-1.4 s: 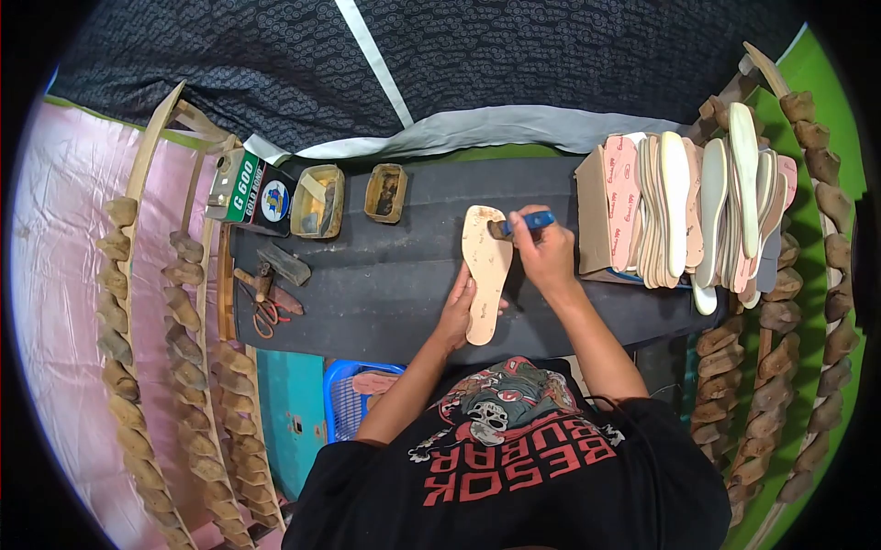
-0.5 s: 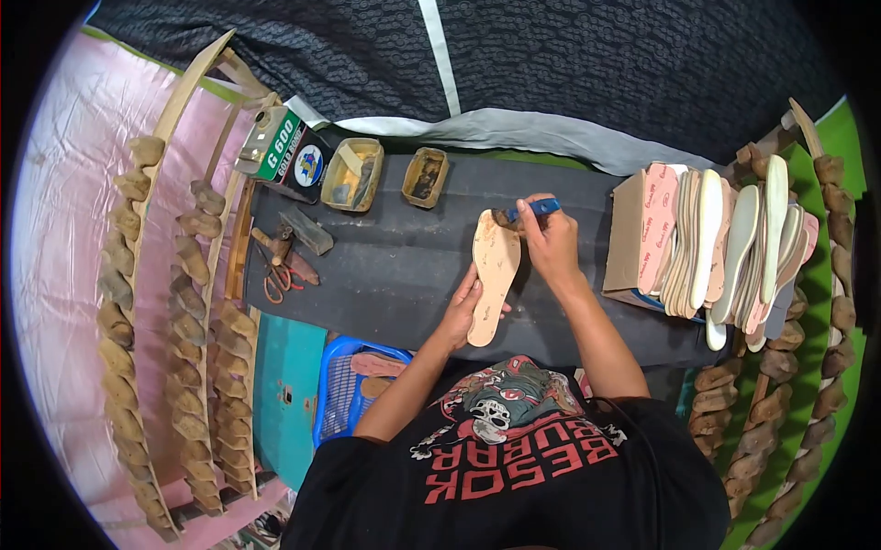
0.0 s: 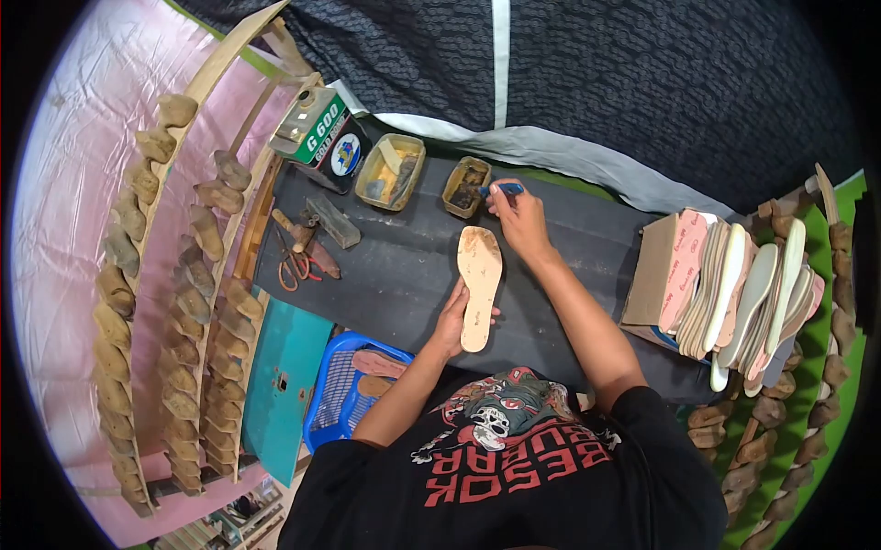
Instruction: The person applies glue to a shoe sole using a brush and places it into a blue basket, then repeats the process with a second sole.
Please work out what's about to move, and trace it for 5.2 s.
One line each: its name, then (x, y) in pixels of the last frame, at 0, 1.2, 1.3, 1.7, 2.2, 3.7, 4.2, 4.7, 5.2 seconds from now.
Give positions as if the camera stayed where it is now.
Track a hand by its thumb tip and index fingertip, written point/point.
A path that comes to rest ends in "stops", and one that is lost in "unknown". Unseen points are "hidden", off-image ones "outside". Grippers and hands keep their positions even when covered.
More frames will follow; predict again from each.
tan shoe sole: (479, 286) (483, 287) (485, 289) (474, 287) (503, 281) (524, 283) (520, 278) (524, 278) (516, 276)
blue-handled glue brush: (501, 190) (504, 184) (504, 185) (505, 185) (524, 232) (566, 237) (545, 252) (553, 252) (536, 265)
left hand: (468, 287)/(474, 270) (472, 286)/(482, 274) (473, 288)/(484, 276) (461, 287)/(473, 273) (492, 279)/(499, 263) (513, 286)/(518, 266) (509, 280)/(515, 259) stops
right hand: (494, 188)/(495, 190) (499, 181)/(497, 180) (498, 182)/(496, 184) (500, 181)/(497, 187) (523, 223)/(520, 228) (568, 228)/(569, 233) (541, 251)/(547, 245) (551, 260)/(553, 247) (543, 273)/(540, 255)

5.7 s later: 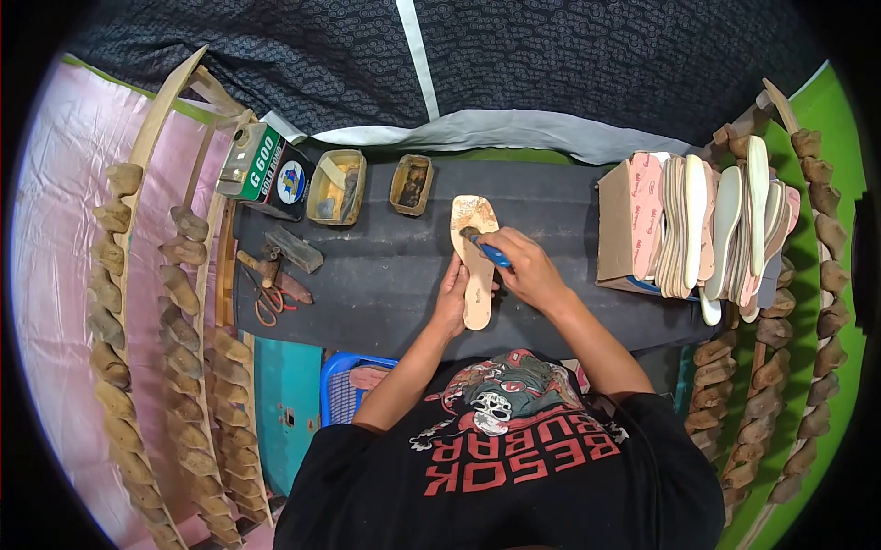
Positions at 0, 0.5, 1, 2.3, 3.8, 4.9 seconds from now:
tan shoe sole: (476, 261) (478, 259) (477, 259) (483, 262) (500, 265) (499, 268)
blue-handled glue brush: (486, 247) (499, 231) (503, 229) (516, 223) (526, 244) (518, 237)
left hand: (465, 264)/(467, 242) (467, 263)/(468, 240) (465, 264)/(467, 241) (474, 267)/(474, 243) (492, 270)/(491, 246) (489, 274)/(488, 251)
right hand: (496, 257)/(484, 239) (507, 239)/(501, 222) (504, 235)/(504, 222) (511, 229)/(513, 218) (526, 247)/(530, 236) (511, 244)/(514, 235)

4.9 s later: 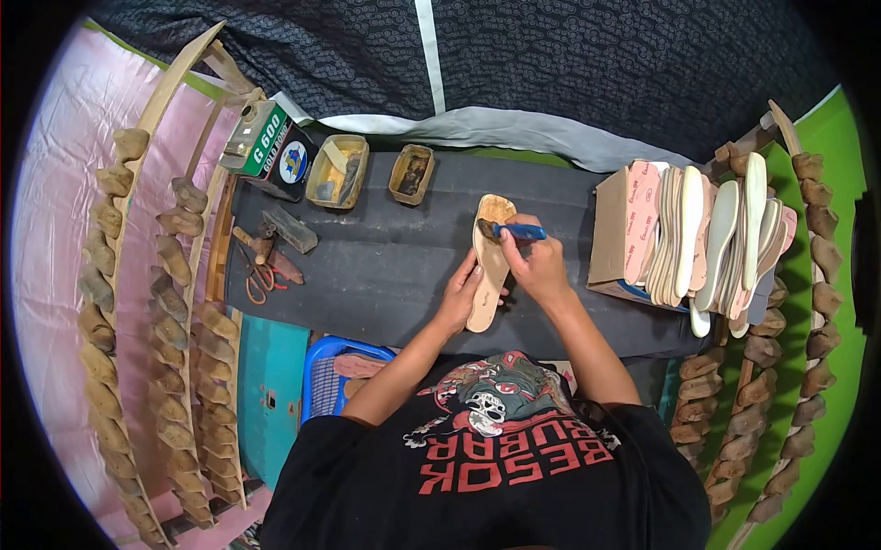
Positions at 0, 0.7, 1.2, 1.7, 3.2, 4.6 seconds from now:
tan shoe sole: (491, 261) (485, 255) (491, 256) (491, 254) (436, 261) (442, 267)
blue-handled glue brush: (512, 230) (495, 247) (508, 234) (509, 236) (459, 192) (464, 230)
left hand: (481, 267)/(482, 244) (470, 259)/(467, 235) (479, 261)/(478, 235) (478, 257)/(475, 233) (421, 265)/(428, 248) (427, 269)/(439, 254)
right hand: (505, 236)/(508, 227) (489, 250)/(493, 238) (501, 238)/(504, 228) (502, 238)/(503, 231) (454, 191)/(455, 189) (460, 230)/(460, 228)

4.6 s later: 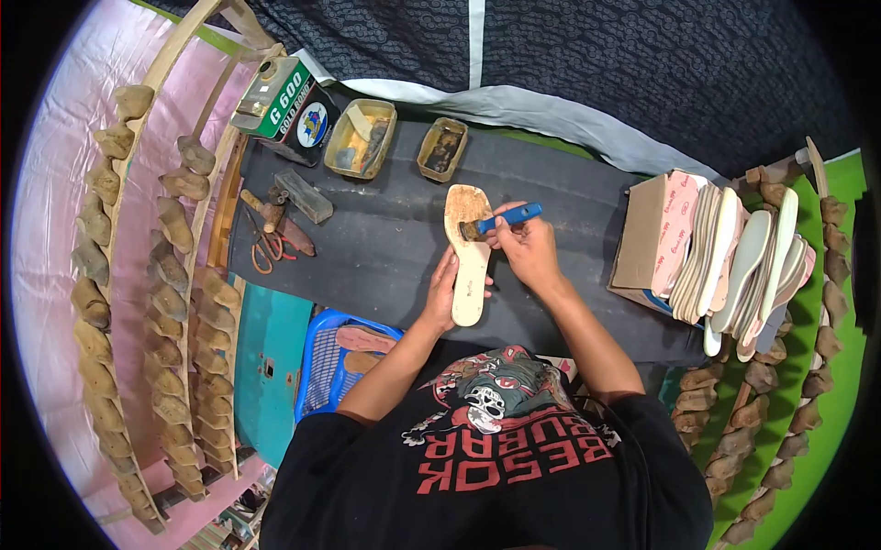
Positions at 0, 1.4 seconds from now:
tan shoe sole: (469, 254) (504, 255)
blue-handled glue brush: (501, 220) (565, 232)
left hand: (454, 256)/(466, 239) (493, 263)/(498, 241)
right hand: (497, 220)/(496, 217) (558, 235)/(562, 229)

